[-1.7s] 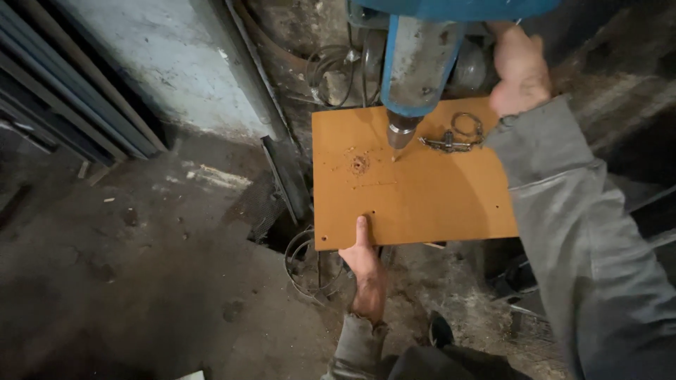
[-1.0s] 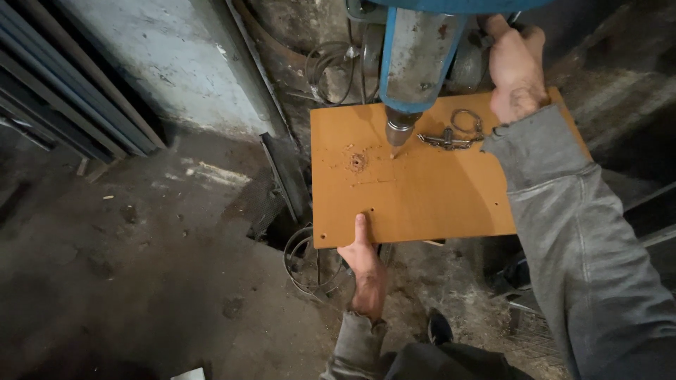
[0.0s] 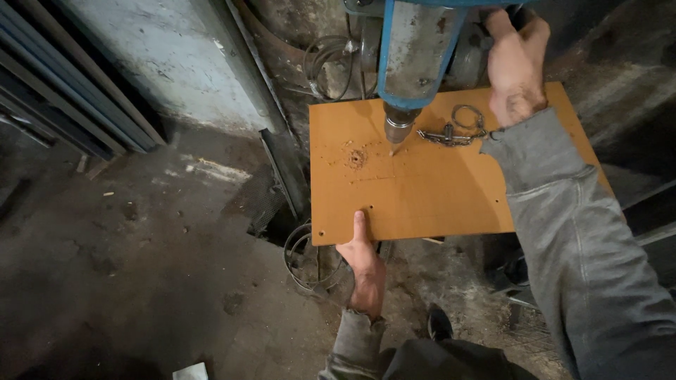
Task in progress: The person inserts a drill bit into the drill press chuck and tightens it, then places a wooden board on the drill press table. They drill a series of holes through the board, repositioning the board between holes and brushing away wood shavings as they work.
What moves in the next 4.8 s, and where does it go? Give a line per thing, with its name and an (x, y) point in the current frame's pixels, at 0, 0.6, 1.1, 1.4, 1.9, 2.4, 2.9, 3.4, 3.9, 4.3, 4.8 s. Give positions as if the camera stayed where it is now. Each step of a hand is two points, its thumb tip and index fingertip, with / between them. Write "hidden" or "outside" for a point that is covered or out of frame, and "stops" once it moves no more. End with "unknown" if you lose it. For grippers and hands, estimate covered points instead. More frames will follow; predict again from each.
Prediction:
drill press feed handle: (503, 23) (509, 25) (514, 25) (518, 23) (529, 22) (539, 21) (544, 21) (508, 36) (519, 18) stops
left hand: (358, 214)/(350, 206) (358, 216)/(351, 208) (359, 216)/(354, 209) (359, 216)/(354, 209) (360, 215)/(354, 209) (360, 215)/(353, 208) (361, 215)/(354, 208) (362, 213)/(354, 207) (360, 214)/(355, 208) (360, 218)/(351, 209) (312, 240)/(319, 235)
right hand: (496, 18)/(517, 9) (492, 15)/(495, 4) (493, 24)/outside (490, 43)/outside (486, 56)/outside (473, 73)/(571, 10) (478, 75)/(572, 17) outside (508, 161)/(555, 124) (463, 260)/(478, 194) (452, 158)/(454, 132)

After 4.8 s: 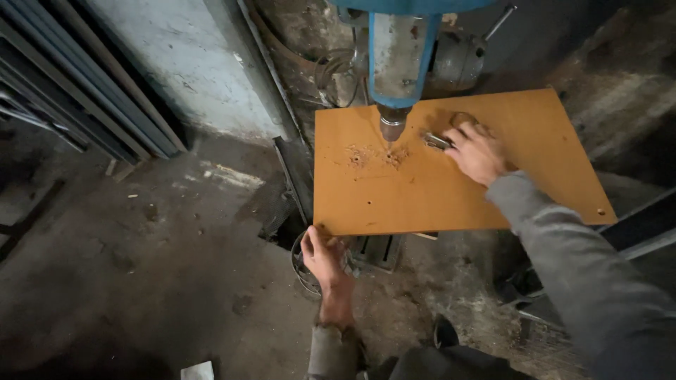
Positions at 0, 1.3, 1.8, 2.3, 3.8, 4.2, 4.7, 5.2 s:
orange wooden board: (450, 163) (442, 169) (453, 175) (456, 182) (454, 173) (448, 173) (492, 162) (492, 162)
chuck key with chain and ring: (444, 136) (498, 138) (498, 138) (498, 138) (514, 141) (622, 13) outside outside
left hand: (310, 227)/(318, 225) (299, 222)/(296, 210) (298, 226)/(294, 214) (315, 228)/(311, 220) (319, 224)/(318, 220) (320, 223)/(319, 219) (542, 133)/(511, 111) outside

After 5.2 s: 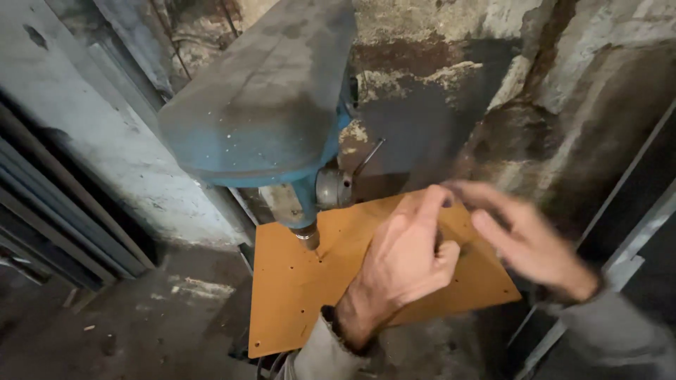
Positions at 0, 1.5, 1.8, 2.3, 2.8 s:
orange wooden board: (364, 272) (364, 272) (377, 269) (379, 289) (375, 324)
chuck key with chain and ring: (446, 201) (383, 183) hidden hidden hidden
left hand: (441, 240)/(438, 204) outside (263, 341)/(245, 336) (253, 330)/(250, 327) (244, 304)/(246, 304)
right hand: (469, 214)/(463, 190) (407, 142)/(429, 156) (488, 247)/(500, 250) (514, 301)/(531, 316) (524, 379)/outside

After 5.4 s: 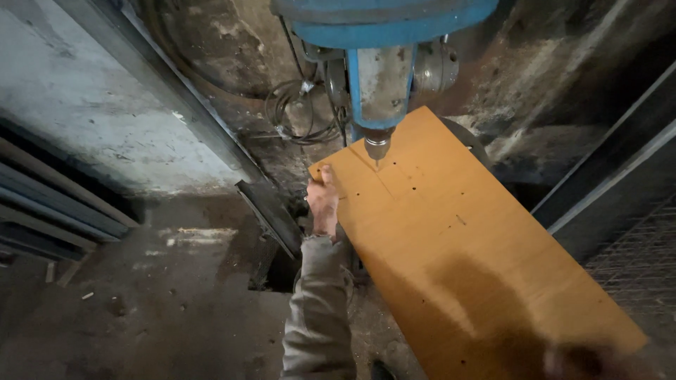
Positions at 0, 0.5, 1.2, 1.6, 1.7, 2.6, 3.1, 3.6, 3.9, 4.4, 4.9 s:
orange wooden board: (465, 269) (451, 266) (445, 265) stops
drill press feed handle: (445, 40) (449, 49) (440, 54) stops
right hand: (624, 297)/(606, 298) (450, 20)/(444, 33) (457, 41)/(452, 42) (486, 65)/(478, 64) (473, 54)/(465, 54) (442, 19)/(433, 28) (446, 19)/(439, 26) (444, 17)/(441, 12) (445, 18)/(440, 23) (443, 20)/(437, 16) (443, 21)/(434, 33)

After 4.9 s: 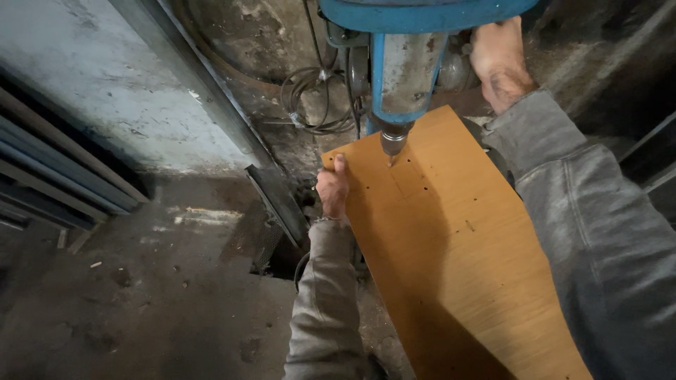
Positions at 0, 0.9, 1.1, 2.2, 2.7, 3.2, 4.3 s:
drill press feed handle: (471, 44) (472, 48) (473, 49) (487, 36) (496, 35) (494, 35) (471, 38)
right hand: (483, 5)/(471, 18) (483, 10)/(474, 30) (486, 13)/(476, 27) (493, 23)/(495, 8) (489, 38)/outside (490, 48)/(536, 7) (513, 182)/(538, 154)

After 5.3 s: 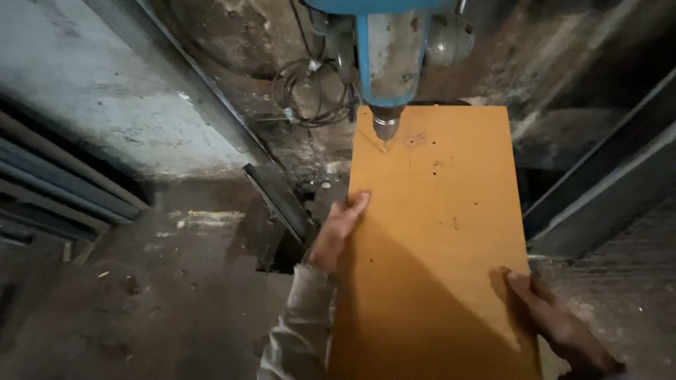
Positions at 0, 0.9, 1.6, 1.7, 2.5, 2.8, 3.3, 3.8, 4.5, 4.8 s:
orange wooden board: (435, 248) (399, 243) (368, 231) (369, 229) (367, 220) (368, 218) (352, 202) (358, 198) stops
left hand: (361, 195)/(364, 192) (345, 172)/(349, 175) (352, 152)/(351, 162) (351, 149)/(351, 161) (419, 237)/(400, 239) (424, 267)/(422, 259) (381, 251)/(368, 243) (386, 248)/(376, 236) (383, 245)/(370, 232) (381, 245)/(368, 234)
right hand: (513, 272)/(505, 271) (476, 231)/(452, 225) (468, 218)/(510, 204) (460, 200)/(514, 164) (441, 158)/(454, 123) (439, 157)/(456, 122) (440, 166)/(449, 125) (447, 164)/(460, 122) stops

